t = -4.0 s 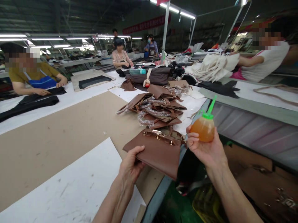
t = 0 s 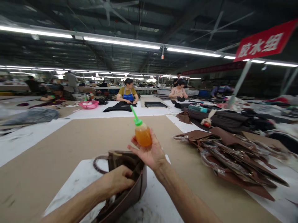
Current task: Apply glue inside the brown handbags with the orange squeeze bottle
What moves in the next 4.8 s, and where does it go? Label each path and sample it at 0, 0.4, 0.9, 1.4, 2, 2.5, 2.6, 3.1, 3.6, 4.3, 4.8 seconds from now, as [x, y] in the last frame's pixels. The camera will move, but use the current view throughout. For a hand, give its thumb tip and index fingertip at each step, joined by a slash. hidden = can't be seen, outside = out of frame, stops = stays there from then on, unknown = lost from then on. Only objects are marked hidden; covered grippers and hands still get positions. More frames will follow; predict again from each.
orange squeeze bottle with green nozzle: [143, 135] [145, 134] [140, 133] [141, 137] [139, 141] [139, 143] [139, 143] [159, 150] [162, 168] [149, 166] [146, 166]
brown leather handbag: [125, 186] [113, 186] [103, 186] [112, 183] [112, 169] [112, 169] [110, 172] [117, 181] [89, 200] outside outside
left hand: [136, 188]/[134, 194] [66, 189]/[65, 193] [55, 176]/[63, 165] [105, 168]/[103, 168] [126, 156]/[115, 158] [118, 159]/[123, 156] [118, 159]/[124, 157] [120, 153]/[124, 154] [108, 153]/[105, 156] [98, 179]/[95, 181] unknown
right hand: [150, 128]/[142, 131] [151, 127]/[144, 127] [145, 127]/[139, 126] [144, 130]/[140, 130] [142, 131]/[137, 136] [143, 131]/[134, 138] [144, 132]/[135, 137] [161, 142]/[151, 145] [161, 161]/[153, 163] [148, 172]/[152, 149] [144, 174]/[148, 152]

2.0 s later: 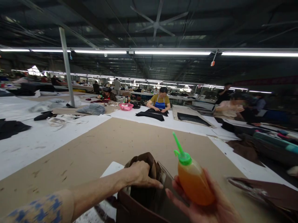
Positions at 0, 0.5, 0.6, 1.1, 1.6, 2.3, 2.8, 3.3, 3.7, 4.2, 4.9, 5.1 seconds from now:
orange squeeze bottle with green nozzle: [195, 182] [194, 186] [194, 186] outside outside outside outside outside outside outside outside outside
brown leather handbag: [144, 195] [145, 196] [142, 199] outside outside outside outside outside outside outside outside outside
left hand: [164, 188]/[148, 179] [153, 185]/[158, 183] [152, 186]/[159, 186] [162, 186]/[164, 186] [152, 185]/[145, 184] [134, 215]/[128, 211] unknown
right hand: [202, 169]/[188, 169] [201, 167]/[184, 172] [202, 169]/[186, 172] [242, 206]/[221, 205] outside outside/[228, 217] outside/[216, 215] outside outside outside outside outside

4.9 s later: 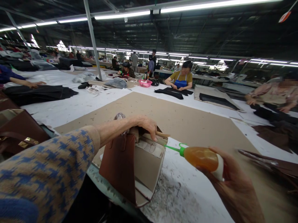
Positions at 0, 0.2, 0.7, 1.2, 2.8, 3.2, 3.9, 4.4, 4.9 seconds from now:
orange squeeze bottle with green nozzle: [203, 159] [206, 161] [200, 176] [192, 197] [181, 163] [181, 164] [183, 172] [181, 178] [177, 186]
brown leather handbag: [132, 164] [131, 163] [132, 162] [133, 161] [138, 148] [136, 153] [131, 160] [129, 164] [128, 166]
left hand: [156, 141]/[154, 141] [156, 141]/[155, 141] [156, 142]/[155, 139] [157, 143]/[154, 141] [147, 153]/[153, 147] [146, 153]/[153, 147] [138, 163]/[150, 157] [137, 167]/[149, 161] [136, 164]/[147, 160]
right hand: [203, 165]/[209, 149] [205, 167]/[210, 150] [200, 181]/[201, 163] [191, 204]/[192, 180] [180, 165]/[184, 155] [181, 164]/[184, 156] [183, 171]/[184, 163] [180, 174]/[181, 168] [177, 182]/[177, 177]

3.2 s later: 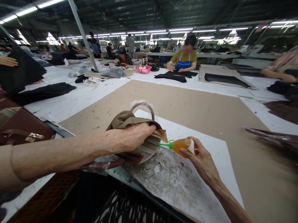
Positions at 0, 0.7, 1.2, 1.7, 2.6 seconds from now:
orange squeeze bottle with green nozzle: [183, 147] [185, 154] [183, 160] [179, 168] [180, 179]
brown leather handbag: [135, 139] [130, 147] [128, 150] [128, 152] [128, 153]
left hand: [145, 139]/[153, 133] [138, 149]/[150, 142] [137, 153]/[149, 147] [136, 150]/[147, 146] [133, 150]/[145, 146]
right hand: [183, 147]/[187, 139] [185, 153]/[187, 146] [182, 156]/[183, 150] [179, 164]/[179, 159] [180, 176]/[178, 167]

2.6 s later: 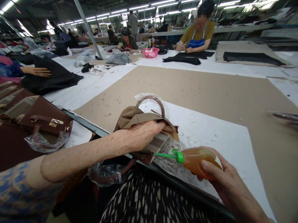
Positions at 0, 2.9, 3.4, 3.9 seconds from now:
orange squeeze bottle with green nozzle: [199, 162] hidden hidden outside
brown leather handbag: [143, 136] [150, 127] [157, 130] [160, 121]
left hand: [148, 134]/[161, 130] [159, 168]/[168, 159] [192, 137]/[173, 111] [157, 122]/[160, 126]

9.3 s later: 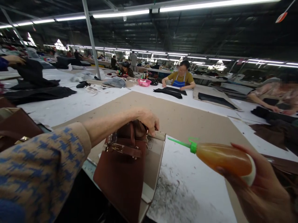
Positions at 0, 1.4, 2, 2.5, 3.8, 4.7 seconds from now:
orange squeeze bottle with green nozzle: [224, 162] [210, 167] [210, 172] [201, 190] [184, 160] [175, 158]
brown leather handbag: [130, 170] [128, 175] [128, 174] [128, 171] [134, 137] [129, 144]
left hand: [153, 135]/[152, 135] [152, 140]/[151, 139] [152, 140]/[151, 140] [151, 139]/[153, 140] [152, 136]/[153, 133] [147, 146]/[149, 143]
right hand: [220, 165]/[231, 145] [207, 176]/[216, 155] [211, 181]/[215, 159] [203, 198]/[207, 175] [184, 159]/[188, 153] [174, 156]/[178, 152]

